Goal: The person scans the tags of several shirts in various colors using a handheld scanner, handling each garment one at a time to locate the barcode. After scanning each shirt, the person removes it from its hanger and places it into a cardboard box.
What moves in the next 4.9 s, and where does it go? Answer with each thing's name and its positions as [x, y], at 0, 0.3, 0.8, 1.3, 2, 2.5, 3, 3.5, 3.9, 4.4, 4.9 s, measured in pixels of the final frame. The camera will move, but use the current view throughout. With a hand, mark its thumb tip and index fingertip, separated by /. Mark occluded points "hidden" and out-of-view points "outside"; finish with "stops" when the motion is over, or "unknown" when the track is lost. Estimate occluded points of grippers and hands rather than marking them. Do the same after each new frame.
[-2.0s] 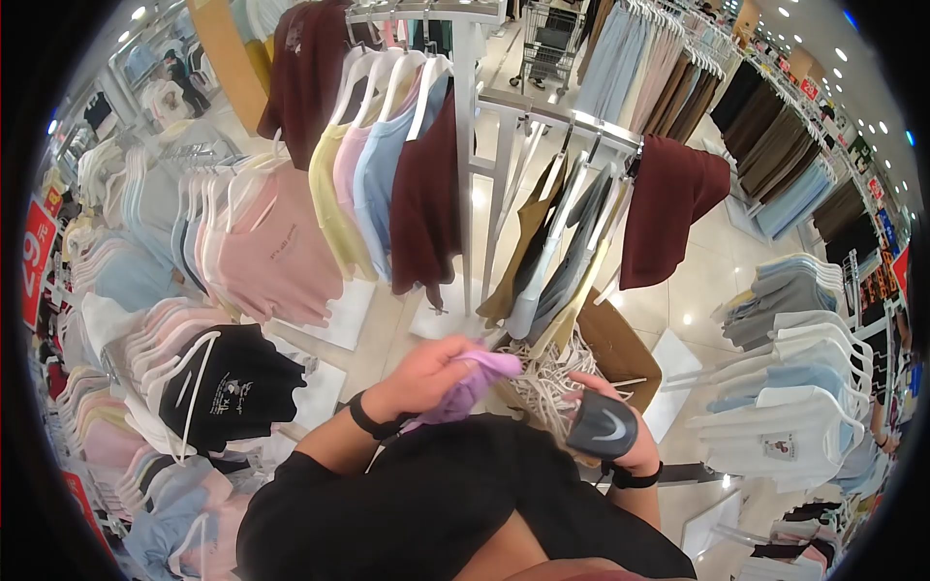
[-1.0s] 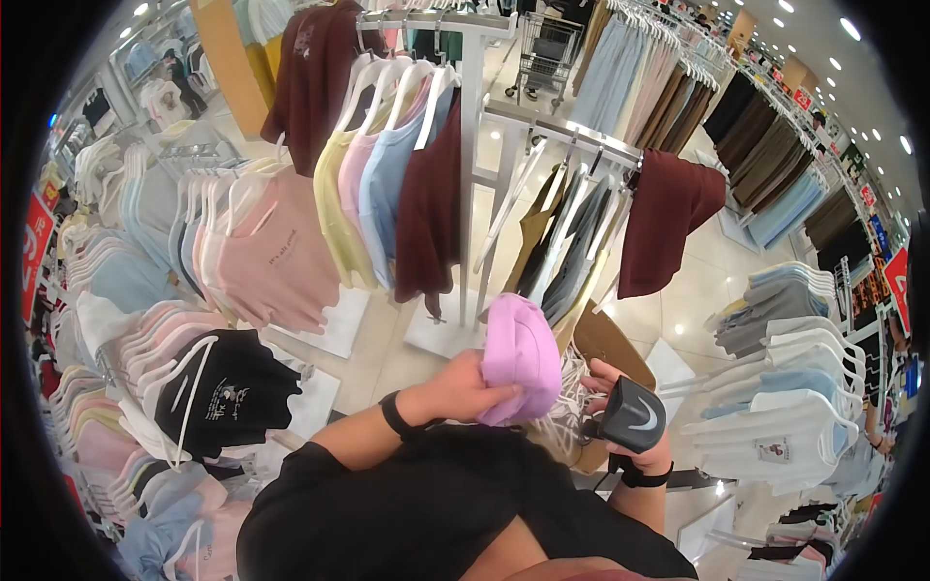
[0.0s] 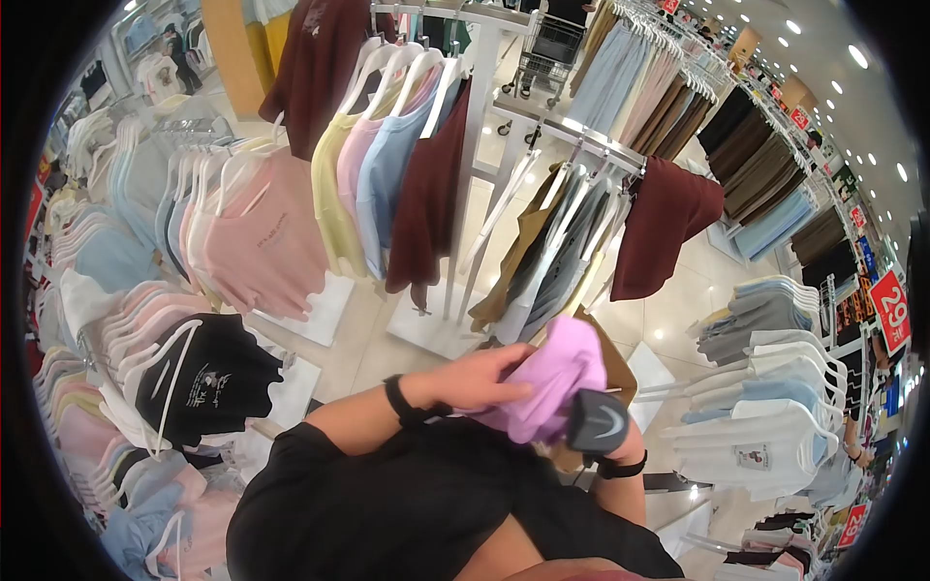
black handheld barcode scanner: [597, 421] [669, 415] [775, 183] [640, 127] [382, 224] [404, 291] [417, 283] [424, 274] [427, 279] [543, 274] [462, 312]
lilac shirt: [554, 378] [592, 380] [640, 224] [558, 188] stops
maroon shirt with black tag: [429, 200] [429, 200] [429, 200] [429, 200] [429, 200] [429, 200] [436, 206] [436, 221] [410, 317] [434, 309] [419, 303]
left hand: [532, 386]/[547, 361] [416, 359]/[416, 358] [343, 455]/[341, 465] [328, 426]/[330, 435] [340, 341]/[342, 340] [364, 298]/[366, 270] [430, 182]/[422, 159] [413, 257]/[403, 223] [424, 326]/[438, 277] [368, 310]/[382, 280] [376, 300]/[385, 233]
right hand: [575, 446]/[571, 404] [631, 447]/[660, 386] [758, 209]/[728, 152] [620, 133]/[618, 121] [381, 260]/[400, 215] [408, 310]/[407, 284] [421, 305]/[421, 274] [422, 304]/[425, 267] [413, 311]/[419, 267] [519, 303]/[536, 270] [442, 352]/[431, 282]

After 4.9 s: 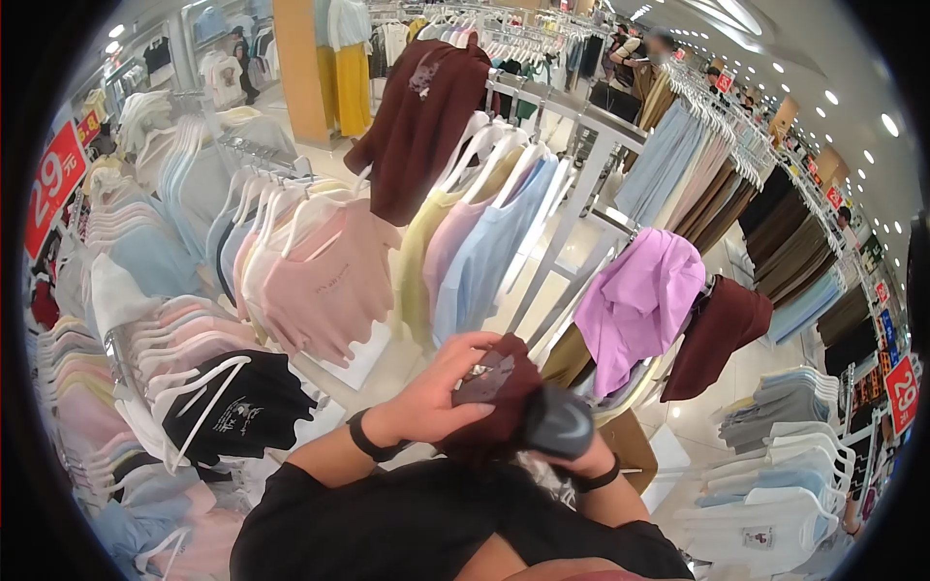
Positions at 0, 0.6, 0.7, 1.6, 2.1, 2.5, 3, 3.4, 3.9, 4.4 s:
black handheld barcode scanner: [557, 423] [717, 74] [687, 90] [539, 482] [589, 474] [582, 428] [570, 367] [561, 370] stops
maroon shirt with black tag: [497, 395] [587, 170] [567, 172] [560, 172] stops
left hand: [483, 407]/[503, 348] [372, 437]/[363, 426] [364, 455]/[360, 451] [512, 307]/[506, 276] [521, 262]/[523, 260] [508, 277]/[526, 263] [510, 295]/[529, 274] [507, 292]/[526, 268] stops
right hand: [532, 454]/[532, 393] [690, 76]/[697, 54] [661, 95]/[669, 75] [508, 512]/[529, 474] [562, 500]/[576, 469] [560, 457]/[568, 423] [533, 405]/[542, 389] [524, 405]/[535, 392] [523, 413]/[536, 401] [527, 407]/[540, 394]

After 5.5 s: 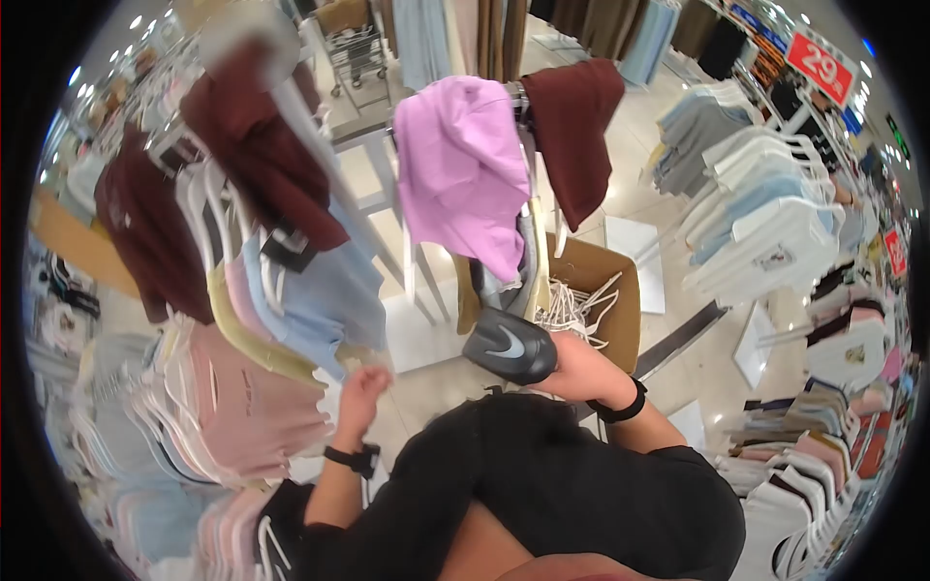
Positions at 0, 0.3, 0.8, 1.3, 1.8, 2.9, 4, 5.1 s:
black handheld barcode scanner: [510, 347] [590, 315] [611, 314] [492, 378] [409, 475] [252, 555] [231, 506] [279, 526]
black printed T-shirt: [283, 523] [283, 523] [283, 523] [283, 523] [283, 523] [314, 548] [297, 513] [353, 504]
white plastic hanger: hidden hidden hidden [261, 564] [261, 564] [265, 567] [229, 529] [302, 554]
left hand: [382, 378]/[385, 374] [410, 429]/[405, 434] [426, 426]/[423, 426] [455, 534]/[461, 537] [457, 567]/[462, 565] [469, 567]/[473, 561] [477, 566]/[481, 560] outside
right hand: [522, 386]/[511, 347] [584, 349]/[588, 328] [610, 343]/[609, 333] [519, 395]/[511, 385] [437, 487]/[433, 476] [273, 557]/[257, 557] [256, 517]/[238, 510] [308, 541]/[275, 528]

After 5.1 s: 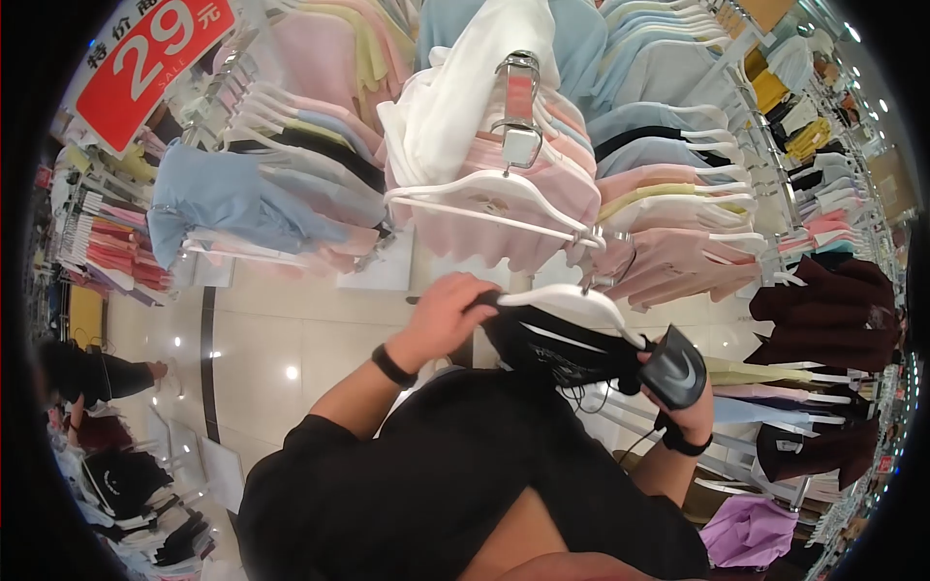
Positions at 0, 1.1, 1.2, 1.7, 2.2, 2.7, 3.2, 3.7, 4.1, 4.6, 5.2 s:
black handheld barcode scanner: [673, 369] [600, 257] [603, 259] [626, 264] [605, 319] [508, 400] [606, 424] [672, 427] [590, 463] [595, 425] [617, 388]
black printed T-shirt: [559, 349] [483, 266] [486, 267] [507, 275] [494, 310] [486, 354] [527, 360] [452, 287] [453, 302] [487, 257] [407, 267]
white plastic hanger: [570, 301] [490, 211] [493, 211] [507, 203] [511, 181] stops
left hand: [488, 309]/[497, 285] [376, 238]/[393, 234] [371, 239]/[391, 232] [411, 257]/[431, 254] [474, 285]/[475, 287] [464, 368]/[470, 371] [496, 423]/[502, 370] [528, 436]/[522, 402] [540, 477]/[543, 426] [436, 397]/[467, 346] [369, 309]/[406, 289]
right hand: [642, 389]/[658, 343] [588, 288]/[594, 245] [590, 288]/[599, 242] [599, 287]/[606, 259] [580, 339]/[592, 315] [501, 410]/[501, 365] [566, 455]/[567, 412] [646, 456]/[642, 415] [589, 482]/[566, 430] [550, 454]/[562, 386] [556, 442]/[544, 390]

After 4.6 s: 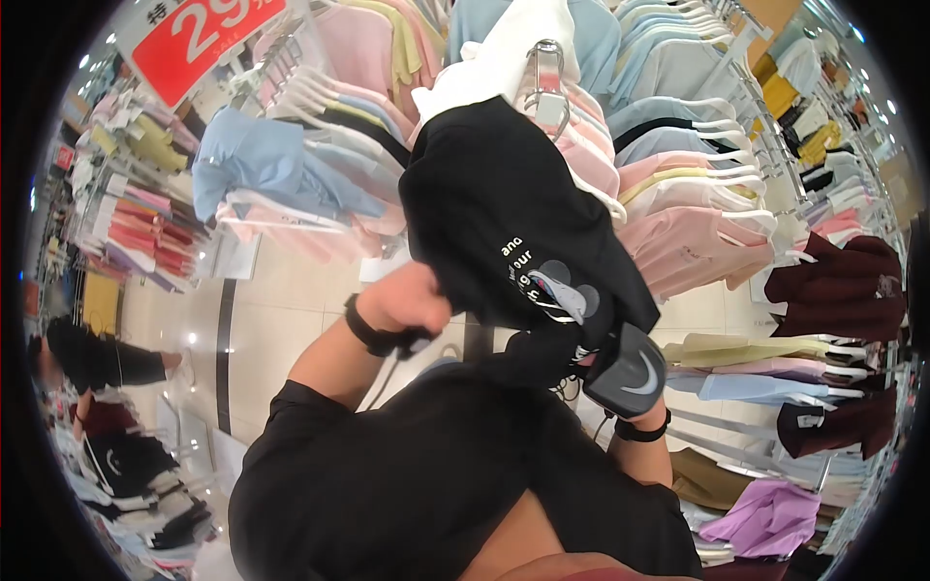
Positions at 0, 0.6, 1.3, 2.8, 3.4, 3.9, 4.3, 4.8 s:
black handheld barcode scanner: [626, 372] [651, 287] [598, 328] [543, 275] [566, 314] [564, 328] [561, 337] [588, 326]
black printed T-shirt: [516, 232] [414, 224] [476, 295] [457, 296] [412, 270] [404, 261] stops
left hand: [478, 321]/[508, 276] [418, 239]/[452, 227] [488, 319]/[508, 282] [487, 308]/[486, 286] [454, 271]/[454, 265] stops
right hand: [582, 404]/[594, 332] [598, 352]/[584, 301] [599, 379]/[565, 312] [534, 325]/[524, 273] [556, 355]/[559, 321] [549, 369]/[553, 351] [553, 377]/[557, 354] [571, 364]/[579, 340]

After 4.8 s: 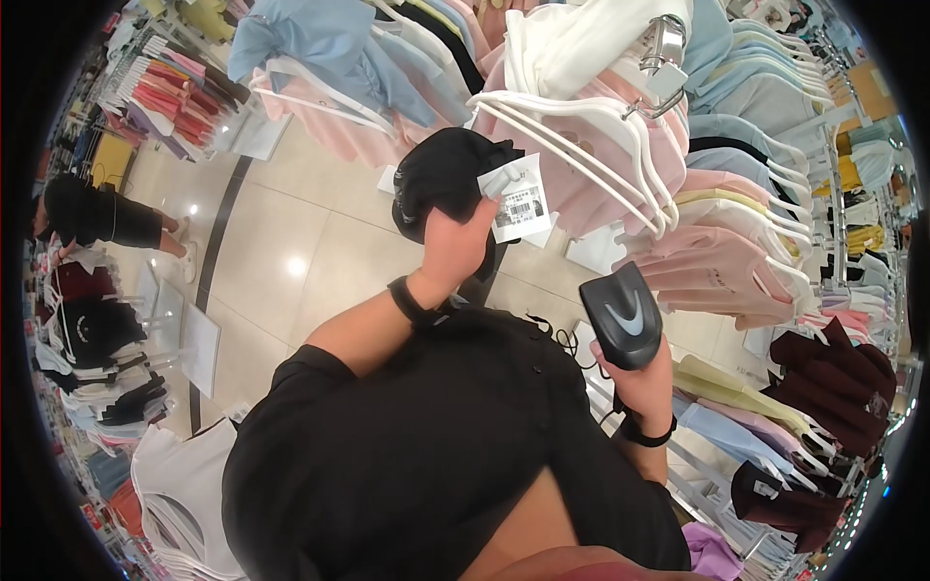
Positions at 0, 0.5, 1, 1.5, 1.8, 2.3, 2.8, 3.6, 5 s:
black handheld barcode scanner: [622, 315] [679, 333] [659, 303] [646, 338] [603, 342] [726, 323] [717, 326] [720, 359] [705, 380]
black printed T-shirt: [448, 182] [486, 208] [559, 276] [627, 252] [593, 236] [598, 236] [602, 259] [633, 293] [791, 158]
left hand: [496, 201]/[494, 200] [490, 257]/[489, 223] [524, 359]/[566, 345] [547, 296]/[581, 236] [568, 233]/[579, 194] [498, 218]/[504, 198] [505, 258]/[505, 260] [555, 293]/[575, 279] [792, 96]/[804, 70]
right hand: [592, 348]/[607, 326] [632, 350]/[656, 299] [640, 354]/[627, 285] [625, 384]/[641, 313] [599, 379]/[599, 311] [679, 346]/[707, 298] [672, 350]/[696, 304] [663, 395]/[692, 326] [682, 402]/[691, 383]

